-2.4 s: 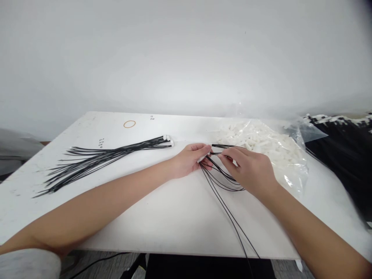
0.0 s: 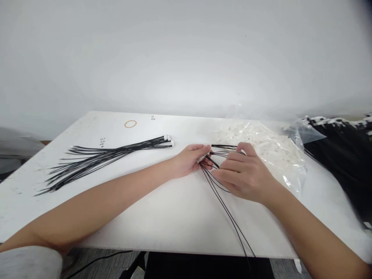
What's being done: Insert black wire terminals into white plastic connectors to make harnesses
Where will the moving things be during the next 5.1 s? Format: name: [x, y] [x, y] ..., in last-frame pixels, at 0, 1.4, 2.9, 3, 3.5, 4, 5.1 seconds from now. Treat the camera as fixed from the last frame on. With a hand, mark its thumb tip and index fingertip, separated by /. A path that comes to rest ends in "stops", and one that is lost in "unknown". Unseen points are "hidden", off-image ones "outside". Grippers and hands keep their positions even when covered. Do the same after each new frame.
black wire harness with white connectors: [216, 170] [230, 172] [224, 175] [224, 175] [222, 176] [222, 176] [228, 170]
right hand: [222, 170]/[218, 175] [239, 157]/[240, 159] [221, 160]/[222, 163] [220, 160]/[221, 163] [221, 159]/[220, 164] [220, 160]/[221, 163] [279, 129]/[279, 128]

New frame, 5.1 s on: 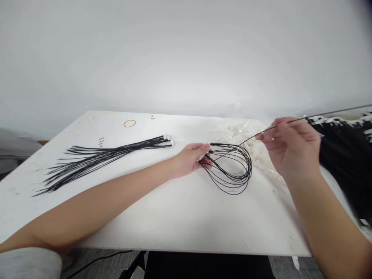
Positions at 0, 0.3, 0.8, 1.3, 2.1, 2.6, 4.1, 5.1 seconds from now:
black wire harness with white connectors: [228, 169] [228, 169] [227, 175] [225, 175] [224, 175] [225, 175] [220, 174] [224, 176]
right hand: [278, 128]/[278, 127] [330, 109]/[315, 113] [225, 156]/[230, 166] [222, 157]/[232, 168] [221, 158]/[233, 168] [221, 158]/[234, 168] [217, 155]/[218, 161] [222, 152]/[221, 139]

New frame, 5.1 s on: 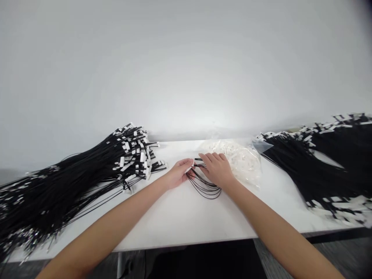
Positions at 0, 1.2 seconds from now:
black wire harness with white connectors: [205, 181] [253, 187]
left hand: [193, 159]/[195, 164] [225, 185]/[223, 185]
right hand: [202, 164]/[201, 156] [315, 174]/[297, 164]

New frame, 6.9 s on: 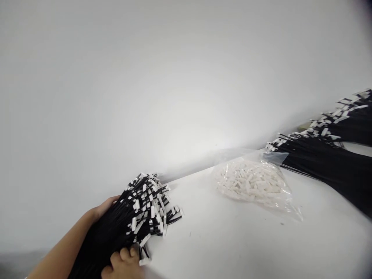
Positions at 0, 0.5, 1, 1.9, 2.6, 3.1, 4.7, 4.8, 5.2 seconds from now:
large bundle of black wires with white connectors: hidden [123, 224] [116, 229] [110, 240] [107, 252] hidden [96, 252] stops

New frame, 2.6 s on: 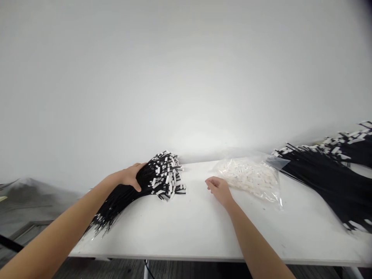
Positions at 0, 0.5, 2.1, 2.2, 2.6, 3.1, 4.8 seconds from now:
small bunch of black wires with white connectors: hidden hidden hidden hidden [139, 176] [87, 145] [83, 142]
right hand: [209, 182]/[207, 184] [208, 182]/[209, 186] [162, 177]/[159, 175] [163, 177]/[159, 176] [167, 176]/[165, 175] [173, 177]/[171, 177] [175, 178]/[172, 178]

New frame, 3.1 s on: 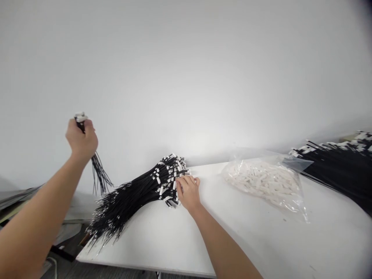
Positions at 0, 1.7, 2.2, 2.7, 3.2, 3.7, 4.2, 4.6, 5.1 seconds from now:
small bunch of black wires with white connectors: [93, 153] [89, 151] [108, 162] [124, 171] [138, 180] [139, 180] [132, 177] [128, 173] [103, 161]
left hand: [89, 123]/[89, 122] [92, 125]/[82, 127] unknown

